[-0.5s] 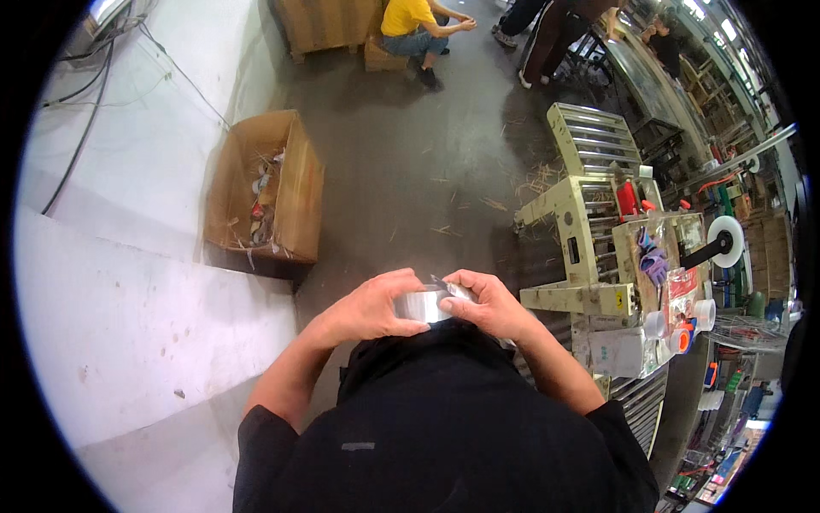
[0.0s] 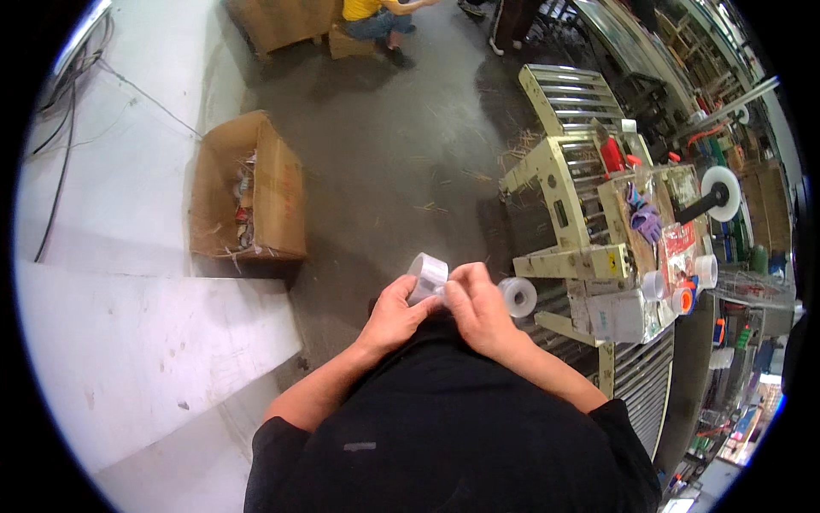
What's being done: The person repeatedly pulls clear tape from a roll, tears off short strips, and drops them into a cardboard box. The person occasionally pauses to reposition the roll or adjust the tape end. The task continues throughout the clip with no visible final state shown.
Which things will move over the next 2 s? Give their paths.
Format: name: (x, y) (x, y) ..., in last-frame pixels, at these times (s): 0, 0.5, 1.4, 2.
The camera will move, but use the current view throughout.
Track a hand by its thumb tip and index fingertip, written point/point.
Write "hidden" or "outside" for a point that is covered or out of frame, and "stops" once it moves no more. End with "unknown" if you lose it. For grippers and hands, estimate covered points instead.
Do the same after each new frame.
left hand: (436, 299)/(432, 289) (428, 317)/(437, 309) (430, 310)/(431, 315) (429, 312)/(427, 315)
right hand: (457, 282)/(457, 281) (452, 299)/(459, 297) stops

